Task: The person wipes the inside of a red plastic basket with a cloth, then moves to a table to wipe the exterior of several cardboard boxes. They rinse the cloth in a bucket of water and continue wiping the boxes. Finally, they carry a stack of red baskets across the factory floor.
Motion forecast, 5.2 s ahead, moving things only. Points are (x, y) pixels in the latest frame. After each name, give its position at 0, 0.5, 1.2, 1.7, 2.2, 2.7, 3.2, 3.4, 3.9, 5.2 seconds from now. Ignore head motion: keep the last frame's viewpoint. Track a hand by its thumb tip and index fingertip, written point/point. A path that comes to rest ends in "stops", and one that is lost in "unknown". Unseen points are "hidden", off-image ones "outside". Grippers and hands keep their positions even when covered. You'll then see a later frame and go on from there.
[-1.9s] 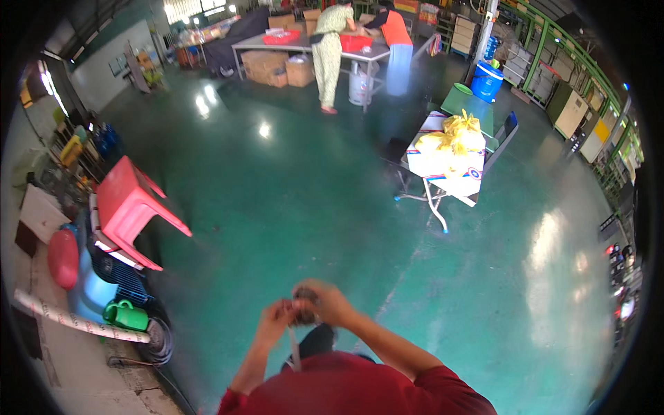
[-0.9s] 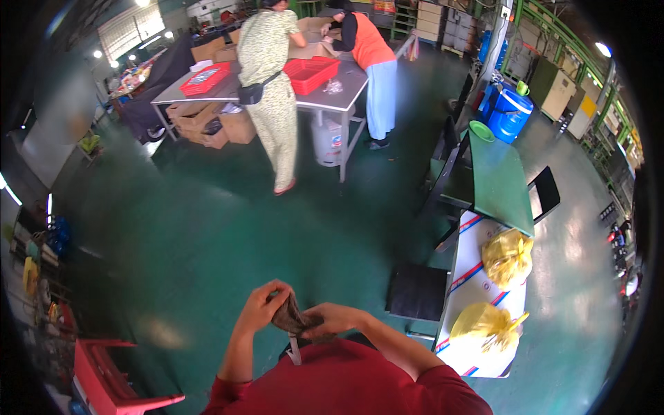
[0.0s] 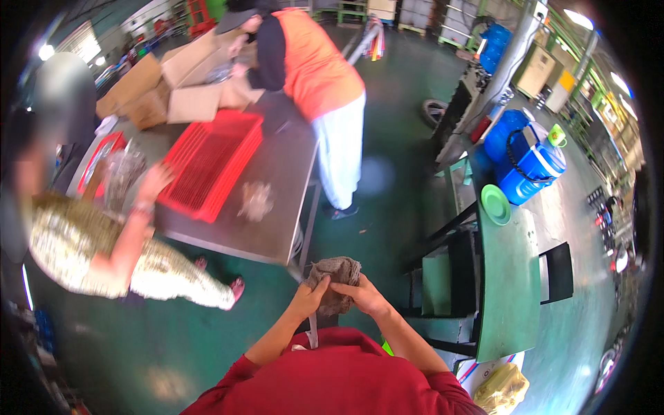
grey-brown cloth: (334, 282) (410, 134) (401, 64) (349, 54) (296, 55) (246, 45) (197, 56) (192, 55) (179, 45) (141, 71)
empty KORE TECH cardboard box: (138, 96) (138, 96) (138, 96) (138, 96) (138, 96) (138, 96) (156, 117) (156, 120) (163, 108) (168, 110)
left hand: (327, 277)/(331, 271) (388, 119)/(384, 130) (378, 49)/(379, 58) (330, 37)/(333, 43) (296, 22)/(295, 25) (238, 36)/(230, 39) (201, 56)/(198, 62) (195, 65)/(192, 72) (175, 72)/(172, 87) (225, 50)/(228, 54)
right hand: (335, 285)/(328, 270) (441, 141)/(436, 142) (435, 71)/(431, 72) (391, 58)/(392, 60) (303, 49)/(295, 51) (242, 39)/(239, 45) (190, 51)/(188, 59) (183, 50)/(181, 55) (171, 41)/(169, 45) (135, 66)/(132, 73)

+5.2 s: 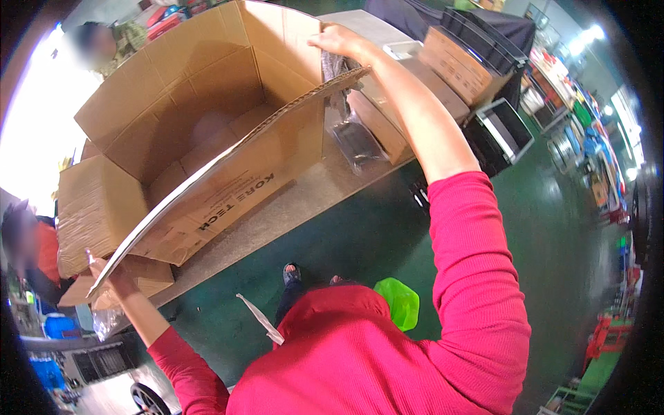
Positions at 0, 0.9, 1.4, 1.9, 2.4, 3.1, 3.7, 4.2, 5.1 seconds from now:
grey-brown cloth: (335, 75) (164, 101) (123, 240) (133, 279) (173, 276) (194, 299) (260, 242) (280, 142) (264, 136)
empty KORE TECH cardboard box: (213, 150) (241, 176) (220, 174) (209, 181) (204, 190) (225, 199) (214, 195) (235, 187) (218, 165)
left hand: (96, 248)/(98, 247) (162, 310)/(164, 283) (146, 288)/(148, 267) (144, 293)/(146, 270) (150, 285)/(154, 263) (151, 285)/(150, 273) (253, 262)/(278, 245) (247, 260)/(261, 242) (222, 257)/(196, 262)
right hand: (305, 40)/(313, 44) (142, 49)/(137, 48) (137, 245)/(123, 236) (144, 264)/(129, 268) (175, 251)/(160, 262) (220, 295)/(196, 289) (290, 233)/(272, 225) (304, 157)/(289, 152) (273, 152)/(266, 135)

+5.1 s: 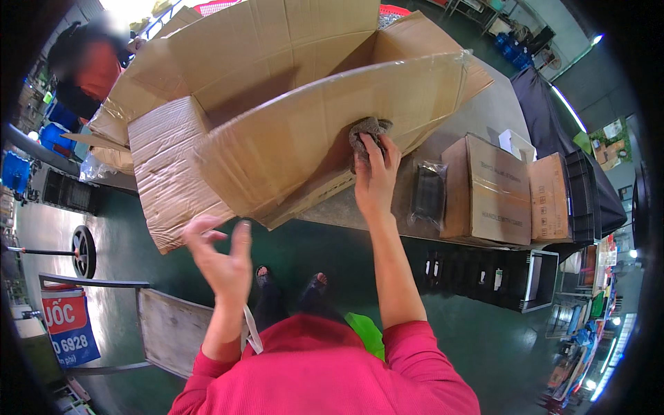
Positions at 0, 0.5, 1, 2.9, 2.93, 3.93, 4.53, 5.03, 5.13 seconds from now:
grey-brown cloth: (368, 136) (392, 68) (221, 145) (468, 252) (472, 258) (445, 102) (385, 56) (436, 144) (339, 149)
empty KORE TECH cardboard box: (301, 119) (303, 101) (284, 85) (307, 151) (307, 149) (316, 93) (311, 90) (328, 98) (327, 98)
left hand: (244, 222)/(216, 210) (217, 158)/(224, 150) (210, 161)/(238, 151) (237, 172)/(223, 159) (242, 169)/(226, 157) (265, 107)/(285, 117) (279, 103)/(313, 112) (284, 103)/(315, 124) (278, 97)/(313, 119)
right hand: (363, 157)/(371, 137) (395, 88)/(398, 72) (250, 159)/(234, 146) (468, 241)/(477, 227) (480, 255)/(492, 243) (424, 115)/(444, 94) (363, 82)/(373, 56) (413, 149)/(436, 143) (316, 162)/(337, 143)

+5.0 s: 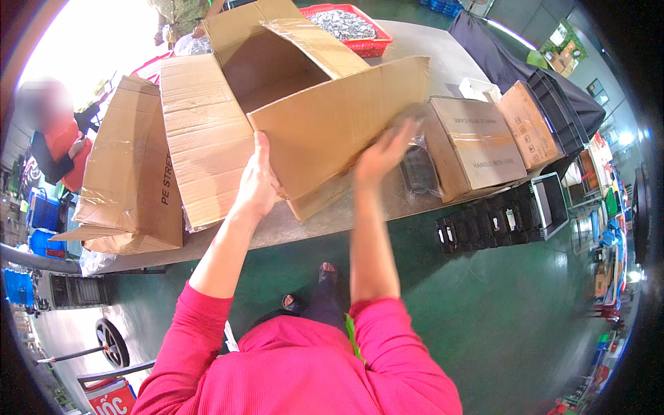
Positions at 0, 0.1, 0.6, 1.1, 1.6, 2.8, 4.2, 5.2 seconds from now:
grey-brown cloth: (409, 119) (323, 158) (422, 136) (466, 125) (406, 107) (475, 110) (387, 110) (282, 120)
empty KORE TECH cardboard box: (296, 114) (295, 115) (256, 127) (256, 127) (294, 120) (309, 116) (296, 105) (292, 99)
left hand: (256, 134)/(290, 143) (247, 131)/(287, 139) (126, 230)/(117, 209) (110, 107)/(109, 92) (208, 3)/(206, 10) (363, 229)/(425, 193) (319, 146)/(326, 118) (356, 165)/(364, 142)
right hand: (389, 132)/(408, 118) (306, 178)/(319, 153) (409, 158)/(436, 137) (481, 149)/(481, 117) (365, 119)/(379, 109) (447, 76)/(454, 79) (376, 100)/(377, 89) (300, 124)/(274, 132)

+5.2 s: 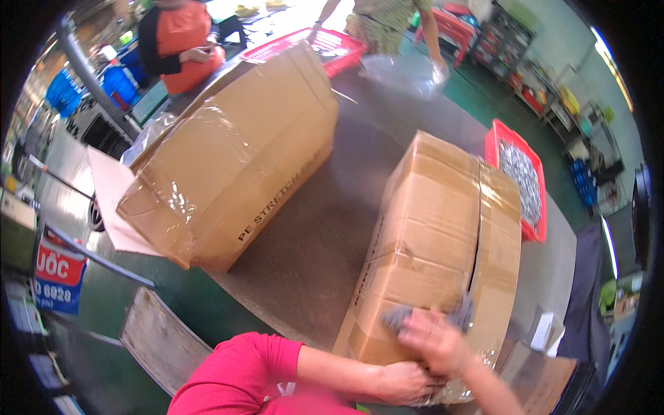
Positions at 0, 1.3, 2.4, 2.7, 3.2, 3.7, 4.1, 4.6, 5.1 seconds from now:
grey-brown cloth: (420, 317) (582, 282) (495, 245) (470, 356) (435, 231) (404, 172) (386, 265) (351, 395) (365, 388)
empty KORE TECH cardboard box: (441, 265) (443, 274) (429, 276) (429, 277) (429, 282) (429, 281) (431, 291) stops
left hand: (423, 396)/(446, 382) (420, 397)/(444, 385) (419, 401)/(440, 385) (423, 400)/(440, 385) (403, 408)/(428, 396) (381, 408)/(410, 394) (389, 412)/(409, 392) (413, 273)/(427, 250) (382, 287)/(395, 262)
right hand: (427, 335)/(404, 328) (631, 230)/(619, 222) (499, 268)/(501, 245) (475, 368)/(481, 345) (437, 253)/(441, 224) (418, 184)/(410, 164) (398, 289)/(391, 265) (363, 407)/(351, 395) (373, 409)/(374, 393)

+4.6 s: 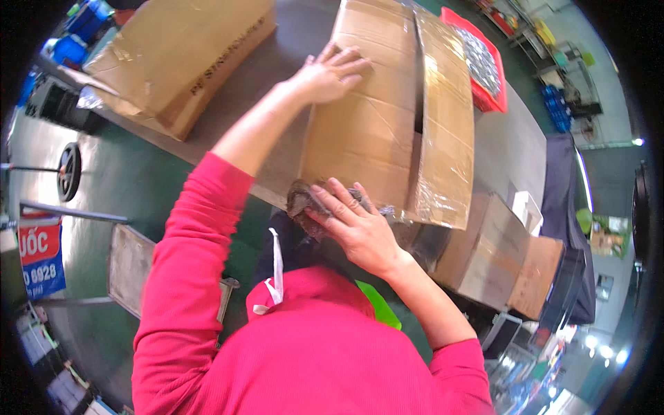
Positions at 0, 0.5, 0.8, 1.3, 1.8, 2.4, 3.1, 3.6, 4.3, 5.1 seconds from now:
grey-brown cloth: (311, 204) (325, 190) (199, 136) (168, 72) (159, 28) (164, 30) outside outside outside (193, 46)
empty KORE TECH cardboard box: (386, 119) (386, 111) (381, 103) stops
PE STRETCH FILM cardboard box: (182, 62) (182, 62) (182, 62) (182, 62) (180, 56) (185, 50) (186, 59) (195, 55) (195, 59) (191, 65)
left hand: (356, 80)/(367, 62) (317, 57)/(324, 34) (81, 143)/(70, 131) (67, 120)/(58, 109) (70, 116)/(60, 110) outside (161, 7)/outside outside outside outside
right hand: (330, 226)/(310, 203) (341, 223)/(336, 194) (217, 143)/(206, 110) (166, 66)/(163, 18) (162, 35)/(154, 17) (167, 27)/(184, 2) outside outside outside (179, 67)/(184, 44)

